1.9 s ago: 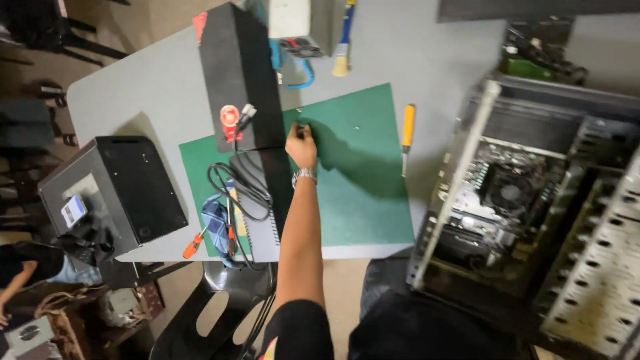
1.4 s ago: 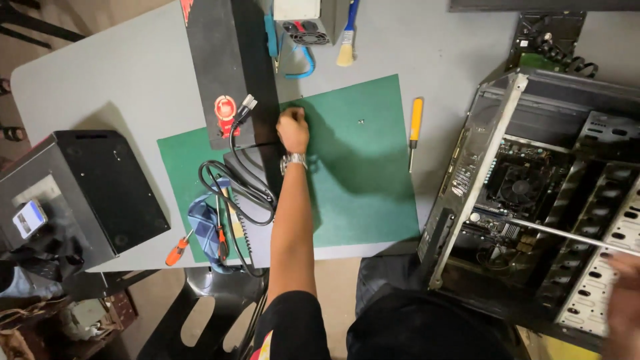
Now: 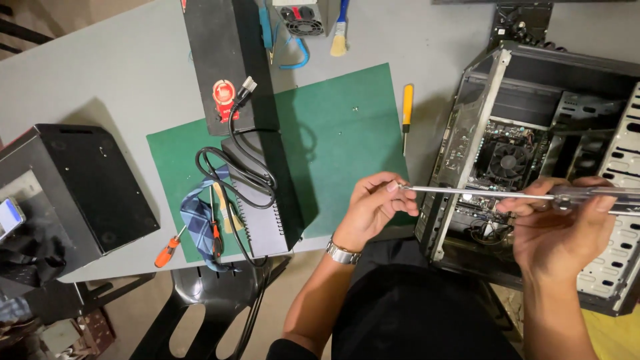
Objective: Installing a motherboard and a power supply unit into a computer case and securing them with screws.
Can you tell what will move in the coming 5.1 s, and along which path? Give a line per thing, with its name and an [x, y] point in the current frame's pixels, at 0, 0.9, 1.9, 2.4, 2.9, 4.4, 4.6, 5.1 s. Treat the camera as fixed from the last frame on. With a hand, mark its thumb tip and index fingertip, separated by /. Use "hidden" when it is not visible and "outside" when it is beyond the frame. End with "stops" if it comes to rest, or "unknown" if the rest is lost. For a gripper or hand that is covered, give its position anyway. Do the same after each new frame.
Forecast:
long screwdriver with dark translucent handle: [545, 197] [563, 212] [581, 97] [567, 83] [551, 90] [530, 108] [521, 116] [635, 137]
small silver screw: [403, 186] [422, 171] hidden hidden hidden hidden hidden hidden
small silver screw: [340, 132] [340, 132] [340, 132] [340, 132] [340, 132] hidden hidden [368, 163]
left hand: [397, 185]/[407, 186] [419, 174]/[427, 169] [573, 96]/[582, 59] [585, 88]/[602, 56] [611, 96]/[582, 59] [342, 137]/[336, 130] [340, 134]/[340, 132] [371, 153]/[367, 137]
right hand: [603, 198]/[580, 176] [624, 224]/[594, 196] [570, 93]/[578, 84] [526, 104]/[525, 100] [502, 112]/[514, 101] [519, 115]/[523, 97] [497, 112]/[532, 107] [628, 111]/outside

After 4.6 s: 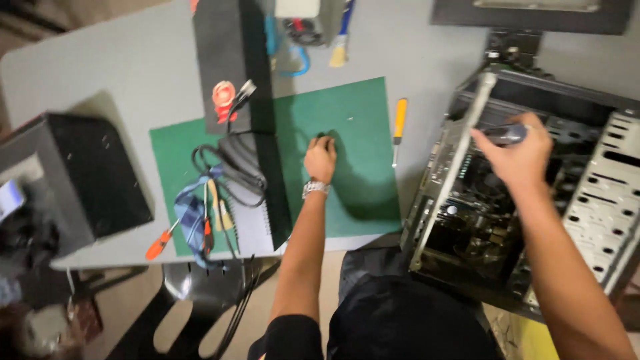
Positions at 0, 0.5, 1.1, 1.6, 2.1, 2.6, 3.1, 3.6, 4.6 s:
long screwdriver with dark translucent handle: [497, 135] [596, 161] [539, 254] [554, 286] [492, 245] [478, 235] [437, 250] [444, 242] [448, 253]
small silver screw: hidden [351, 169] [404, 220] [442, 239] hidden hidden hidden hidden hidden
left hand: [331, 141]/[331, 139] [355, 160]/[353, 144] [402, 227]/[404, 215] [440, 252]/[443, 229] [399, 238]/[405, 212] [399, 234]/[408, 214] [468, 293]/[462, 247] [466, 266]/[465, 262] [290, 94]/[289, 93]
right hand: [475, 130]/[507, 127] [590, 136]/[627, 144] [588, 251]/[568, 253] [602, 302]/[590, 287] [479, 236]/[482, 231] [461, 227]/[468, 220] [423, 228]/[433, 235] [424, 247]/[434, 239] [432, 245]/[445, 229]

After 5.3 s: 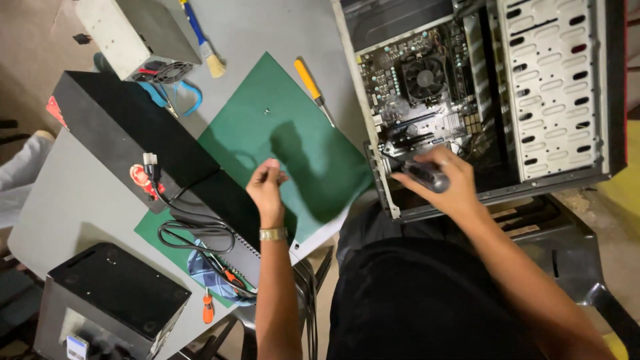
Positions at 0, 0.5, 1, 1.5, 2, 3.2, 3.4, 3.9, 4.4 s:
long screwdriver with dark translucent handle: [418, 173] [405, 151] [436, 147] [523, 179] [518, 179] [520, 181] [518, 171] [442, 133] [430, 140]
small silver screw: [272, 165] [315, 163] [339, 168] [389, 197] [387, 198] [399, 191] [401, 172] hidden hidden
left hand: [276, 163]/[275, 161] [314, 162]/[315, 157] [338, 171]/[338, 163] [378, 205]/[379, 194] [384, 202]/[383, 192] [398, 195]/[395, 191] [378, 186]/[363, 161] [367, 157]/[362, 144] [362, 154]/[361, 141]
right hand: [397, 177]/[415, 161] [398, 167]/[387, 151] [401, 148]/[415, 138] [532, 159]/[519, 173] [525, 162]/[511, 173] [533, 159]/[512, 172] [525, 151]/[512, 167] [415, 125]/[423, 126] [398, 136]/[408, 133]

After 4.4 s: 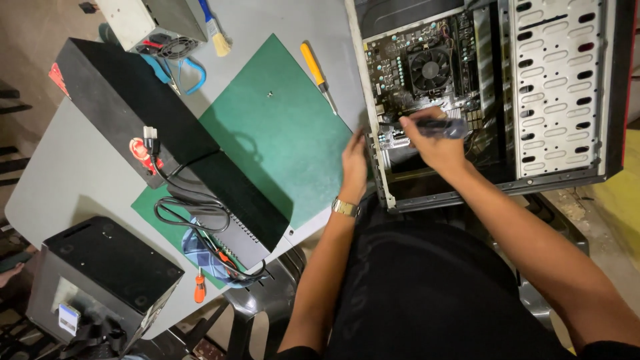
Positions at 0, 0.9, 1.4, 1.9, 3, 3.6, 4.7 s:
long screwdriver with dark translucent handle: [430, 127] [396, 122] [402, 142] [397, 137] [383, 185] [250, 162] hidden
grey power supply unit with cables: [153, 25] [153, 25] [153, 25] [153, 25] [153, 25] [153, 25] [285, 106]
left hand: [362, 139]/[361, 126] [405, 146]/[409, 132] [414, 150]/[404, 131] [408, 145]/[412, 125] [396, 195]/[407, 179] [288, 159]/[254, 167] [171, 91]/[174, 89]
right hand: [399, 121]/[409, 119] [402, 140]/[412, 128] [385, 144]/[391, 120] [387, 139]/[400, 124] [427, 212]/[444, 143] [512, 58]/[566, 13] [384, 97]/outside

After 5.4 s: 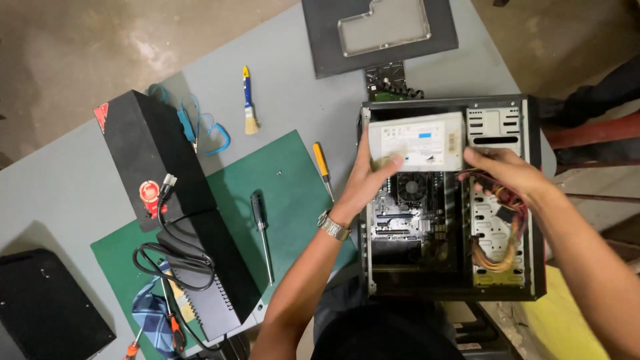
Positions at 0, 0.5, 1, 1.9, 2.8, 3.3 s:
grey power supply unit with cables: [415, 144] [411, 145] [412, 135] [411, 130] [404, 129] [410, 134]
left hand: [400, 160]/[369, 123] [398, 176]/[381, 125] [397, 166]/[382, 115] [389, 158]/[385, 112] [362, 123]/[353, 124] [361, 142]/[360, 133]
right hand: [463, 154]/[456, 159] [441, 143]/[456, 136] [419, 131]/[442, 134] [413, 128]/[437, 122] [415, 128]/[435, 124] [426, 123]/[433, 123]

